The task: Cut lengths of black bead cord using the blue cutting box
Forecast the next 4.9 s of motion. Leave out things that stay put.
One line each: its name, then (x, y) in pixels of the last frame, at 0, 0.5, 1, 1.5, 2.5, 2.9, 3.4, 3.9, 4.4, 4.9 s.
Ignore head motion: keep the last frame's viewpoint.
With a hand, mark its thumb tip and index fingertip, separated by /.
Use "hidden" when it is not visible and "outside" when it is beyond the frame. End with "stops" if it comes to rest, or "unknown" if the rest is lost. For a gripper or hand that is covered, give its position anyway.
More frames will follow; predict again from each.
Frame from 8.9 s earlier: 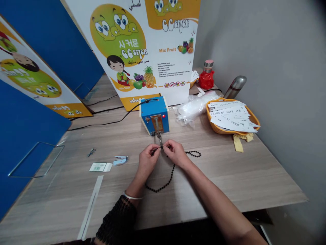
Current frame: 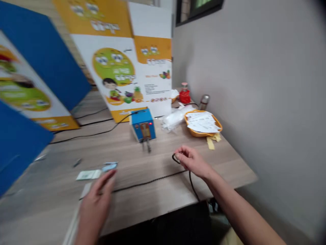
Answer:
black bead cord: (150, 181) (147, 183) (149, 183) (148, 179) (160, 182) (161, 182) (155, 178) (157, 172) stops
right hand: (177, 156)/(177, 157) (150, 158)/(150, 159) (151, 148)/(151, 149) (156, 149)/(158, 151) (122, 203)/(120, 203) (119, 204)/(119, 204) (156, 154)/(156, 154) (152, 148)/(151, 149) stops

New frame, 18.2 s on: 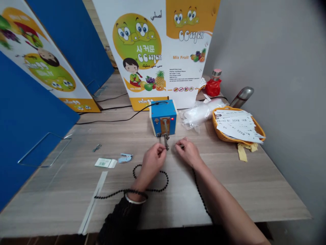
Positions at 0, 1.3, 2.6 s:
black bead cord: (159, 189) (169, 190) (166, 188)
long black bead supply cord: (202, 197) (182, 238) hidden
left hand: (165, 152)/(166, 151) outside (167, 164)/(165, 164)
right hand: (179, 145)/(178, 147) (136, 190)/(139, 189) (172, 165)/(169, 166)

